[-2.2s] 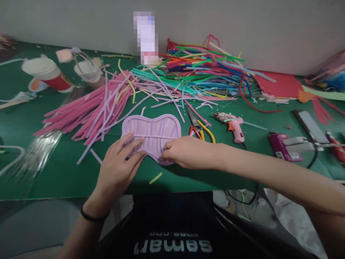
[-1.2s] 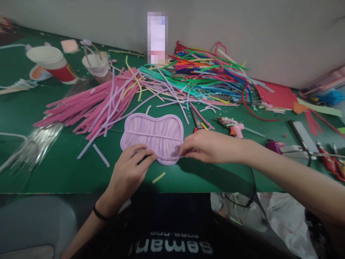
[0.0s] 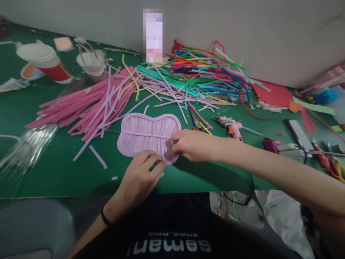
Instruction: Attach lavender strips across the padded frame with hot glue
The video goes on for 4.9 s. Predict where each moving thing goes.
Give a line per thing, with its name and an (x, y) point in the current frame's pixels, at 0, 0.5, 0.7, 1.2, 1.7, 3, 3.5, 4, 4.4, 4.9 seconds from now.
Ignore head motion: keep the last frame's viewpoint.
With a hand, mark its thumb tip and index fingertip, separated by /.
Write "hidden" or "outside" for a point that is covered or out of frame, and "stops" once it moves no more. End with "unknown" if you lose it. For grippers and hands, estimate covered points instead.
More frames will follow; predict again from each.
lavender pipe-cleaner padded frame: (149, 137) (150, 136) (149, 136) (149, 136) (149, 136) (149, 137) (152, 137) (161, 117) (171, 97) (219, 46)
left hand: (162, 167)/(166, 166) (160, 167)/(168, 164) (160, 168)/(169, 163) (160, 167)/(168, 165) (172, 168)/(176, 159) (171, 164)/(175, 160) (151, 137)/(149, 117) (173, 113)/(172, 99) (178, 84)/(169, 83) outside
right hand: (181, 150)/(176, 157) (184, 145)/(179, 146) (181, 143)/(176, 145) (179, 142)/(176, 144) (179, 142)/(176, 143) (187, 149)/(180, 145) (183, 152)/(183, 144) (190, 130)/(197, 115) (201, 100)/(205, 87) outside

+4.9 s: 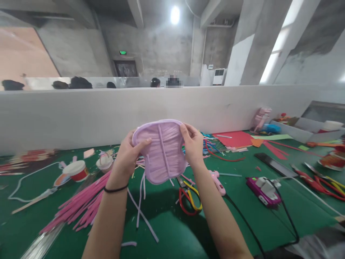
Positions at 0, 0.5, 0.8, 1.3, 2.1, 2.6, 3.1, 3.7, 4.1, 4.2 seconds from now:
lavender pipe-cleaner padded frame: (163, 151) (164, 156) (163, 159) (164, 165) (160, 163) (159, 163) (160, 166) (155, 159) stops
left hand: (153, 139)/(149, 131) (155, 142)/(153, 137) (154, 142)/(152, 137) (157, 145)/(155, 143) (152, 144)/(148, 145) (148, 143)/(143, 144) (149, 144)/(145, 145) (140, 138)/(137, 139) (143, 138)/(138, 142) (144, 139)/(139, 142)
right hand: (182, 126)/(178, 125) (179, 128)/(175, 127) (176, 129)/(168, 131) (169, 138)/(168, 132) (183, 127)/(176, 130) (192, 124)/(181, 136) (173, 137)/(172, 140) (171, 144)/(172, 149) (169, 142)/(175, 152) (171, 140)/(176, 153)

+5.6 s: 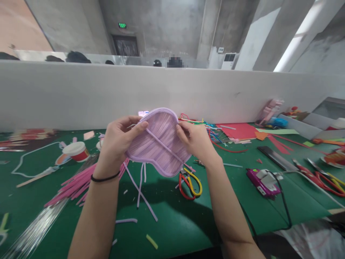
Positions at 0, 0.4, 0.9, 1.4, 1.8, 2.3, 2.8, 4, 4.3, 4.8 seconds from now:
lavender pipe-cleaner padded frame: (161, 143) (155, 142) (150, 139) (149, 140) (147, 137) (145, 135) (142, 131) (139, 126) (140, 129) (144, 137)
left hand: (150, 124)/(144, 122) (137, 120)/(131, 119) (130, 118)/(124, 117) (131, 118)/(124, 117) (127, 116)/(119, 117) (124, 115)/(116, 115) (119, 112)/(112, 115) (114, 111)/(106, 110) (118, 113)/(109, 112) (126, 117)/(120, 115)
right hand: (177, 127)/(176, 135) (200, 110)/(190, 116) (180, 135)/(175, 131) (180, 134)/(173, 132) (174, 136)/(173, 125) (177, 127)/(172, 131) (175, 133)/(172, 134) (173, 129)/(174, 137) (170, 131)/(171, 134) (170, 133)/(171, 135)

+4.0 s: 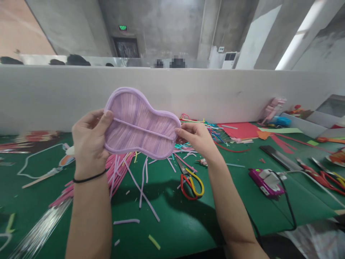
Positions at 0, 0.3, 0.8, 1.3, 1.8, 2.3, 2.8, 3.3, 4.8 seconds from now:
lavender pipe-cleaner padded frame: (141, 127) (142, 130) (146, 137) (156, 145) (163, 160) (162, 157) (167, 158) (169, 158) (159, 151)
left hand: (116, 112)/(108, 112) (120, 114)/(111, 113) (127, 118)/(122, 116) (140, 124)/(136, 122) (161, 138)/(159, 133) (159, 139)/(157, 131) (163, 142)/(160, 132) (164, 141)/(161, 132) (151, 126)/(148, 126)
right hand: (174, 130)/(175, 138) (171, 132)/(172, 134) (171, 134)/(172, 135) (169, 136)/(171, 140) (170, 130)/(169, 130) (173, 129)/(174, 129) (170, 131)/(170, 134) (169, 136)/(169, 131) (179, 120)/(173, 126)

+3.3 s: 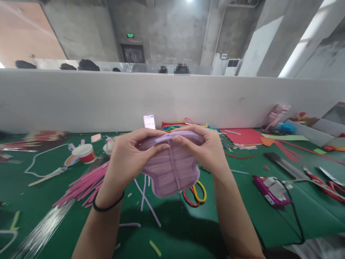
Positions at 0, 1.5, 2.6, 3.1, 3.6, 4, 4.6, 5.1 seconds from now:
lavender pipe-cleaner padded frame: (174, 162) (163, 155) (157, 153) (160, 154) (158, 151) (156, 147) (151, 141) (148, 137)
left hand: (170, 145)/(167, 136) (156, 130)/(154, 130) (148, 128)/(145, 127) (150, 128)/(148, 128) (145, 125)/(142, 125) (141, 123)/(138, 123) (133, 119)/(128, 119) (128, 117)/(124, 117)
right hand: (174, 140)/(174, 135) (184, 125)/(178, 130) (200, 116)/(196, 132) (173, 132)/(178, 135) (170, 136)/(175, 142) (167, 140)/(171, 142) (169, 139)/(169, 139) (169, 136)/(171, 140)

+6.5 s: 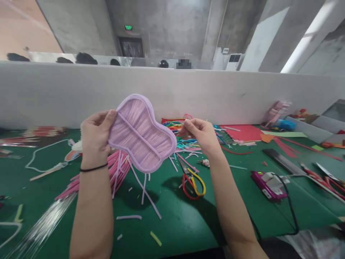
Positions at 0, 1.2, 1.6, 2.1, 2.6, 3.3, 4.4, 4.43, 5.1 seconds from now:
lavender pipe-cleaner padded frame: (140, 135) (158, 149) (161, 147) (174, 145) (173, 117) (152, 106) (151, 106) (150, 105) (147, 104)
left hand: (120, 111)/(115, 113) (152, 126)/(150, 120) (133, 117)/(138, 114) (101, 109)/(96, 104) (111, 109)/(115, 127) (146, 116)/(141, 120) (162, 123)/(160, 120) (161, 123)/(160, 120) (165, 126)/(160, 119)
right hand: (183, 121)/(182, 128) (170, 127)/(169, 121) (175, 124)/(173, 122) (187, 118)/(186, 118) (197, 123)/(204, 117) (174, 122)/(173, 134) (173, 122)/(172, 130) (173, 122)/(173, 130) (172, 123)/(172, 133)

